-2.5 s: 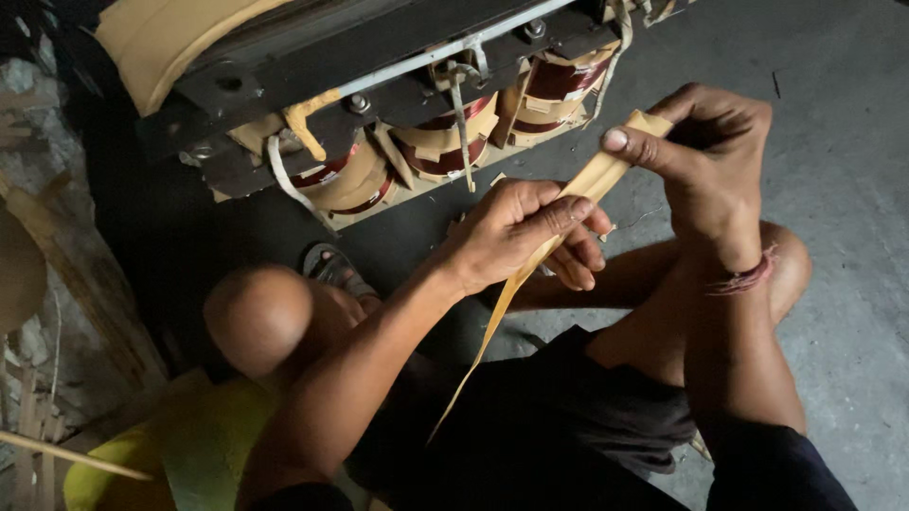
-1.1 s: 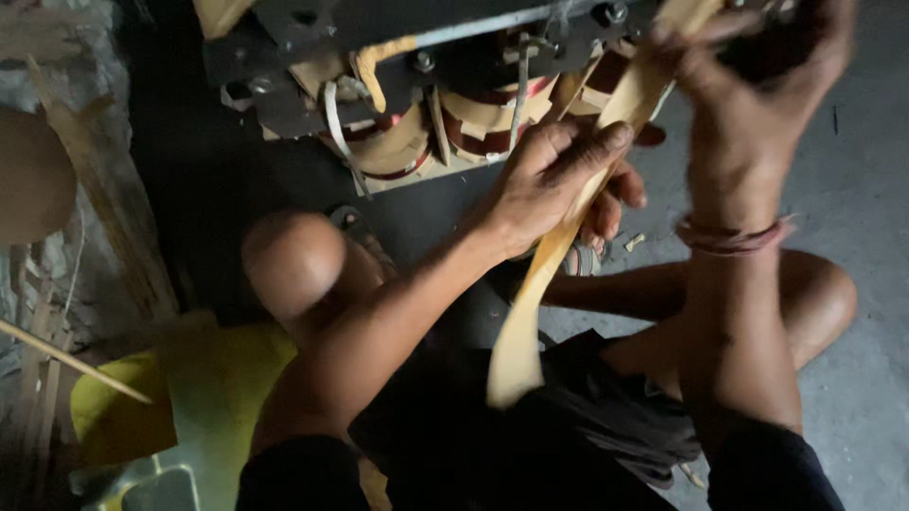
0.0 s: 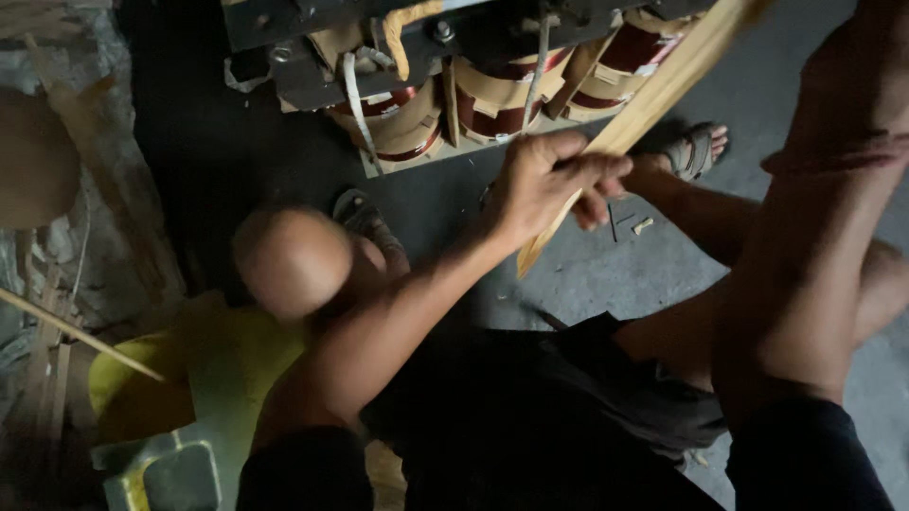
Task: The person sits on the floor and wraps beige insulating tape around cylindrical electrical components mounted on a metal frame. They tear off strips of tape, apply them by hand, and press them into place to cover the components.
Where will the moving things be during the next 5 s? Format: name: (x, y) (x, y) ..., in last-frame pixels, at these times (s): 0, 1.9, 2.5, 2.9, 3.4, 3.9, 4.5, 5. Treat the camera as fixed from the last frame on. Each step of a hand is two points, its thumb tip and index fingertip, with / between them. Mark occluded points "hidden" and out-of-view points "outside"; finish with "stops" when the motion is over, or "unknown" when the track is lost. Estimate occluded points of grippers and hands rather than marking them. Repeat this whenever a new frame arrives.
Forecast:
long beige insulating tape strip: (646, 106) (559, 125) (511, 275) (637, 204) outside (678, 33) outside (710, 123)
left hand: (604, 176)/(607, 180) (551, 117)/(568, 123) (579, 146)/(590, 139) (656, 109)/(658, 89) (600, 29)/outside (589, 50)/(595, 13) (622, 17)/outside (588, 26)/outside

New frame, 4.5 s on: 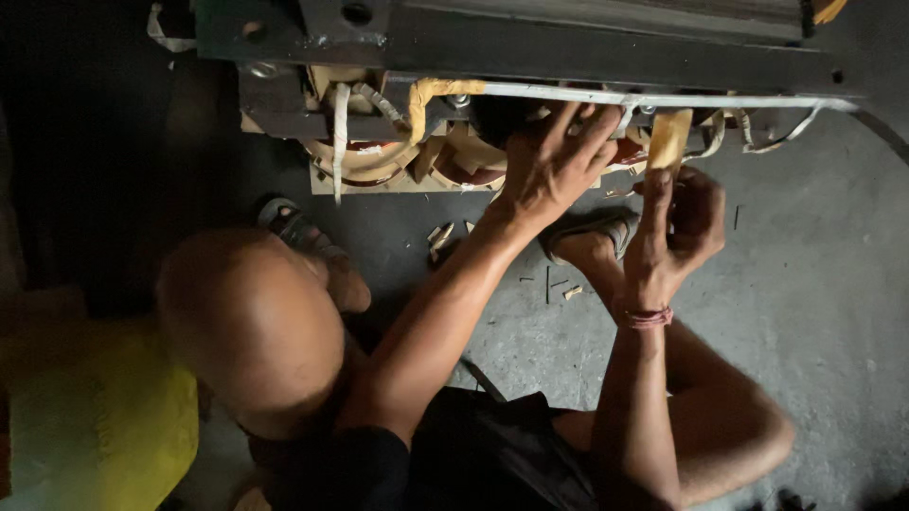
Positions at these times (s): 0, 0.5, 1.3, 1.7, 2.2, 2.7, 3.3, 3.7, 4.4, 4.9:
long beige insulating tape strip: (668, 145) (681, 273) (605, 130) (588, 142) (568, 247) (578, 166) (580, 297) (481, 146) (628, 142) (593, 184)
left hand: (613, 135)/(618, 106) (586, 139)/(603, 118) (582, 139)/(579, 112) (573, 142)/(570, 117) (588, 148)/(591, 125) (565, 160)/(584, 130) (573, 132)/(571, 115) (569, 142)/(567, 119) (576, 145)/(598, 115) (589, 145)/(601, 121)
right hand: (665, 175)/(669, 176) (640, 164)/(653, 140) (623, 134)/(618, 121) (611, 140)/(617, 122) (590, 156)/(603, 144) (563, 197)/(574, 182) (597, 146)/(639, 147) (594, 144)/(635, 152) (608, 165)/(657, 143) (580, 224)/(582, 213)

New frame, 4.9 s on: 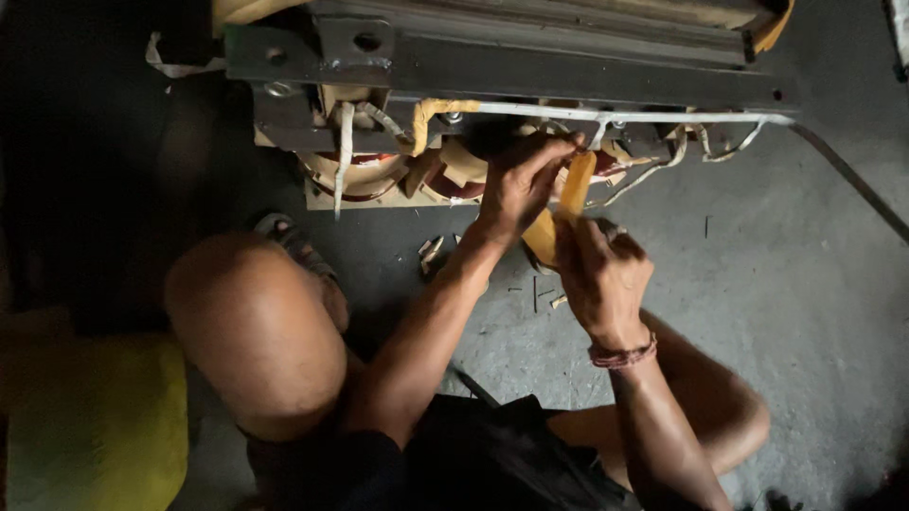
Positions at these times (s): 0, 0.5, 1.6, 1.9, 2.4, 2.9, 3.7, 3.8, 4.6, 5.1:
long beige insulating tape strip: (572, 192) (542, 225) (588, 78) (612, 80) (645, 103) (615, 185) (520, 240) (508, 160) (613, 157) (622, 178)
left hand: (567, 157)/(577, 136) (532, 161)/(536, 145) (560, 144)/(571, 146) (581, 173)/(588, 139) (568, 176)/(576, 137) (570, 171)/(579, 133) (575, 162)/(581, 137) (580, 151)/(591, 146) (595, 184)/(598, 140) (587, 178)/(583, 140)
right hand: (563, 227)/(564, 217) (604, 198)/(586, 192) (603, 216)/(636, 194) (596, 209)/(646, 150) (636, 161)/(665, 152) (604, 206)/(641, 163) (536, 291)/(525, 289) (560, 281)/(559, 253) (598, 185)/(657, 157) (623, 223)/(625, 228)

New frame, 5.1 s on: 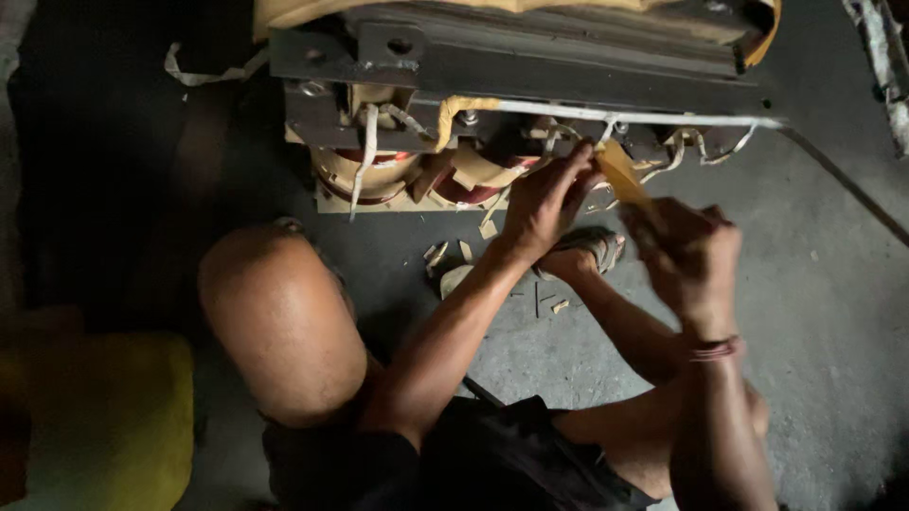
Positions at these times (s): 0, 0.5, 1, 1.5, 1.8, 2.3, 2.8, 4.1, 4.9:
long beige insulating tape strip: (622, 176) (490, 121) (626, 144) (711, 179) (545, 172) (607, 130) (619, 143) (562, 156) (598, 145)
left hand: (590, 177)/(586, 142) (570, 155)/(576, 154) (601, 146)/(610, 186) (606, 170)/(592, 131) (590, 138)/(590, 145) (597, 146)/(607, 145) (590, 143)/(609, 179) (594, 150)/(599, 147) (582, 159)/(587, 134)
right hand: (625, 215)/(626, 221) (598, 123)/(654, 121) (633, 163)/(594, 164) (658, 153)/(690, 154) (597, 203)/(635, 160) (622, 144)/(629, 148) (656, 166)/(602, 151) (577, 184)/(609, 159) (629, 153)/(606, 162)

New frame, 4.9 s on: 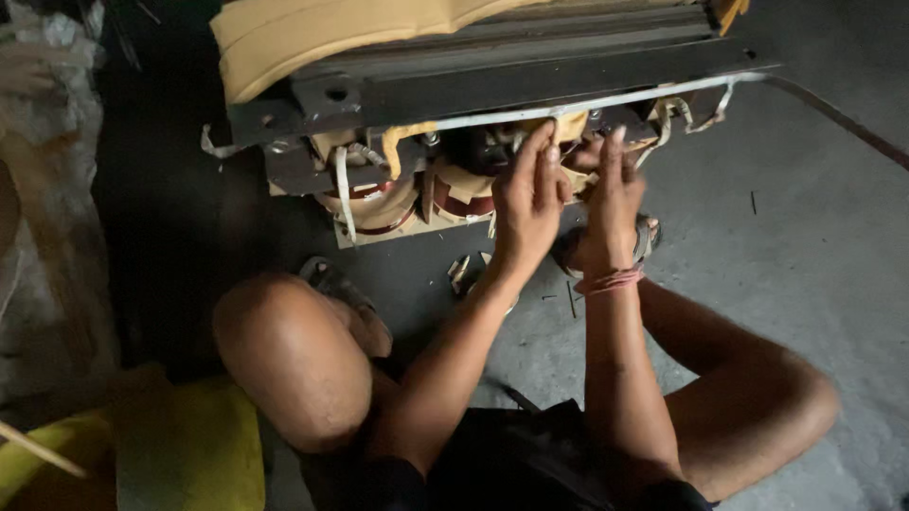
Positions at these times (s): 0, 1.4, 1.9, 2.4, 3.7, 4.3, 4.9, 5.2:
long beige insulating tape strip: (571, 135) hidden (614, 131) (621, 139) (579, 126) (574, 127) stops
left hand: (554, 152)/(557, 126) (560, 147)/(566, 165) (557, 134)/(575, 132) (565, 126)/(582, 116) (584, 138)/(584, 112) (615, 128)/(589, 116) (562, 115)/(582, 126) (552, 141)/(560, 118)
right hand: (606, 136)/(586, 149) (470, 328)/(467, 294) (537, 238)/(582, 176) (560, 215)/(584, 170) (600, 146)/(607, 137) (593, 258)/(591, 255) (601, 289)/(609, 284) (596, 295)/(604, 297)

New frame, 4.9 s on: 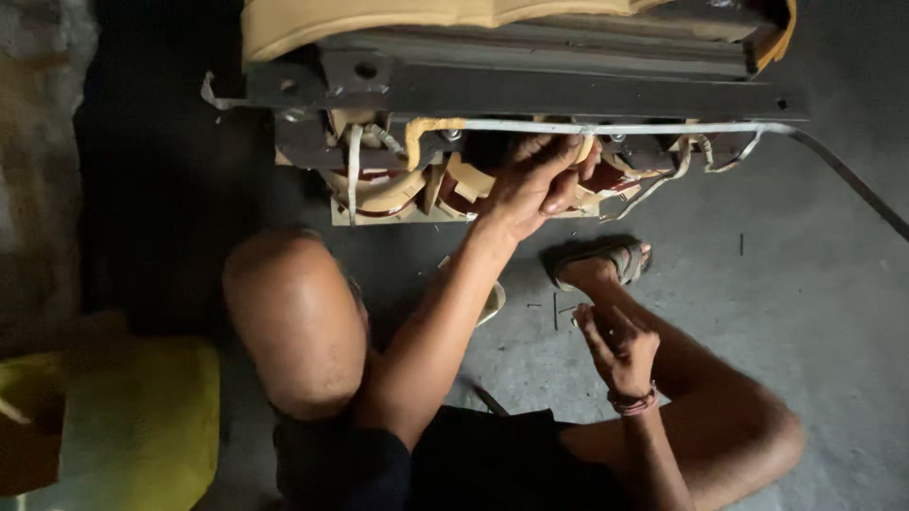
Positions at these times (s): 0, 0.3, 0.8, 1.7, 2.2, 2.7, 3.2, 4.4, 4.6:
short beige insulating tape strip: hidden hidden hidden (522, 286) (529, 256) (563, 279) (568, 319) (758, 159) (730, 164)
left hand: (575, 136)/(593, 151) (562, 161)/(573, 140) (562, 153)/(573, 151) (516, 285)/(513, 242) (525, 277)/(526, 252) (552, 278)/(558, 260) (583, 284)/(592, 268) (702, 183)/(701, 133) (701, 168)/(708, 135)
right hand: (583, 311)/(592, 307) (578, 316)/(585, 319) (566, 316)/(561, 323) (492, 276)/(499, 276) (451, 322)/(462, 303) (481, 314)/(499, 277) (611, 300)/(605, 267) (755, 178)/(757, 177) (733, 174)/(740, 167)

